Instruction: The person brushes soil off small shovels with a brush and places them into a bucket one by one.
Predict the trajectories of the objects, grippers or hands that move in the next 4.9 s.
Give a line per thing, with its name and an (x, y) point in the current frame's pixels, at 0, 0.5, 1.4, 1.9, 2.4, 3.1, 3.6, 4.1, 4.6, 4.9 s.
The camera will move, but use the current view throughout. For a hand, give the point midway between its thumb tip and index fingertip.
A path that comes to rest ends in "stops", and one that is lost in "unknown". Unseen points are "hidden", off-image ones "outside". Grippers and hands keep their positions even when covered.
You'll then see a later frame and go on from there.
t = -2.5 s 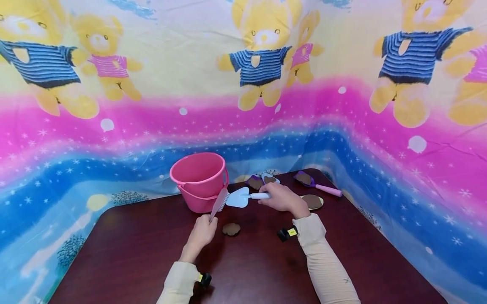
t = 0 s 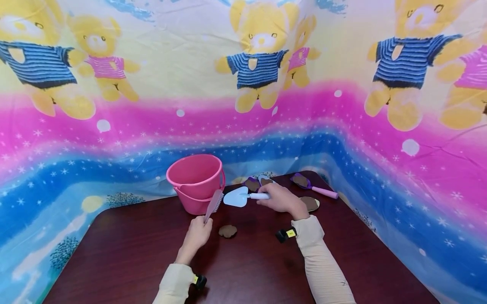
light blue shovel: (245, 197) (244, 186) (221, 167) (214, 164) (211, 172) (211, 170) (209, 172) (189, 181) stops
right hand: (259, 203) (257, 194) (232, 173) (219, 166) (211, 171) (208, 173) (207, 172) (216, 170) (237, 176) (252, 183)

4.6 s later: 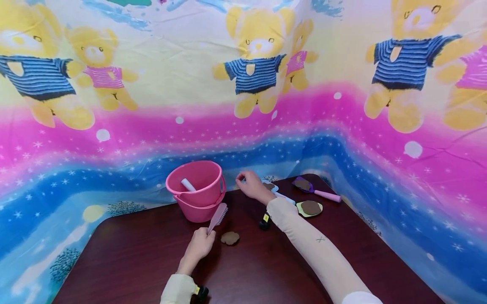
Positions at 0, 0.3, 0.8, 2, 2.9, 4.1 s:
purple shovel with pink handle: (262, 194) (262, 194) (262, 196) (259, 202) (250, 212) (249, 265)
flat brown soil clump: hidden hidden (254, 190) (252, 193) (242, 195) (241, 208)
right hand: (237, 181) (253, 187) (271, 201) (268, 205) (261, 206) (262, 217)

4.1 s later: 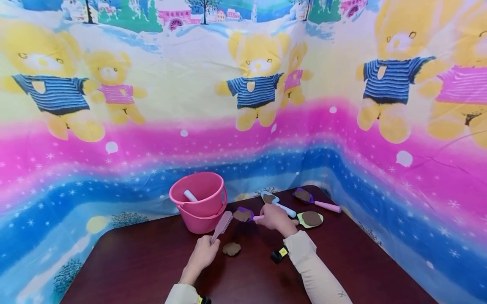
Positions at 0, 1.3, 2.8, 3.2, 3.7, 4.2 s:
pink brush: (221, 226) (230, 225) (223, 226) (218, 225) (232, 226) (236, 228)
purple shovel with pink handle: (254, 219) (247, 227) stops
flat brown soil clump: (242, 215) (237, 229) (233, 227) (231, 227) (224, 227) (227, 228)
left hand: (217, 246) (228, 244) (218, 246) (215, 244) (226, 246) (231, 248)
right hand: (263, 224) (253, 234) stops

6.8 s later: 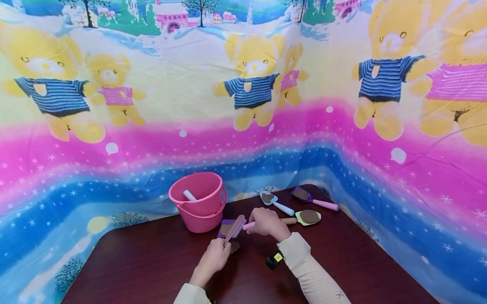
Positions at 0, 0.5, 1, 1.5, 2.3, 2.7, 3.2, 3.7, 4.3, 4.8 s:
pink brush: (234, 229) (232, 230) (230, 228) (228, 228) (219, 225) (225, 223) (234, 228) (230, 228) (214, 228) (218, 224)
left hand: (230, 249) (226, 249) (222, 249) (221, 248) (214, 245) (220, 245) (229, 249) (224, 249) (209, 248) (213, 245)

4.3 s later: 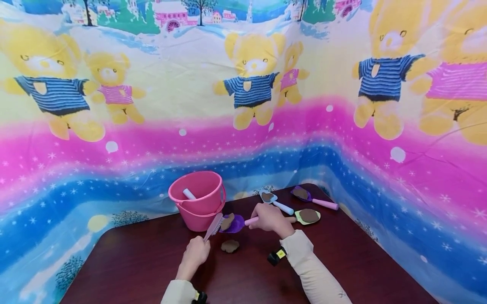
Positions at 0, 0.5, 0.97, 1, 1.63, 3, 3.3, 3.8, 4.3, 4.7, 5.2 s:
pink brush: (213, 227) (217, 223) (229, 224) (230, 224) (231, 228) (215, 222) (223, 222) (233, 229) (225, 228) (216, 227) (214, 226)
flat brown soil clump: (227, 222) (232, 222) (224, 223) (224, 223) (222, 227) (220, 234) stops
left hand: (208, 247) (212, 243) (223, 246) (224, 246) (224, 248) (210, 243) (219, 242) (226, 248) (219, 247) (211, 246) (209, 246)

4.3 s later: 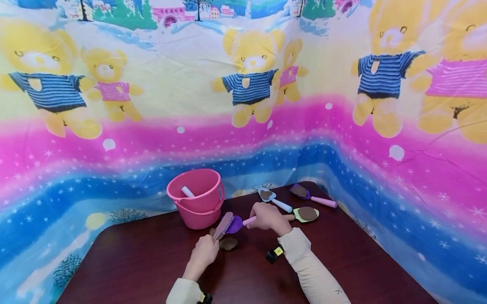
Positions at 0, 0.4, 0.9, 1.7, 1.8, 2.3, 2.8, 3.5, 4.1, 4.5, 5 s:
pink brush: (223, 226) (214, 225) (213, 224) (214, 221) (215, 220) (216, 219) (218, 217) (224, 215) (231, 214) (228, 217) (221, 218)
purple shovel with pink handle: (243, 223) (245, 221) (246, 217) (249, 214) (249, 214) (249, 215) (246, 214) (243, 215) (239, 216) (238, 220) (241, 216)
left hand: (218, 245) (210, 244) (207, 244) (209, 241) (209, 240) (211, 239) (213, 239) (221, 234) (227, 233) (223, 237) (217, 237)
right hand: (252, 228) (254, 226) (256, 223) (258, 220) (259, 220) (258, 220) (256, 220) (251, 222) (246, 224) (246, 226) (250, 224)

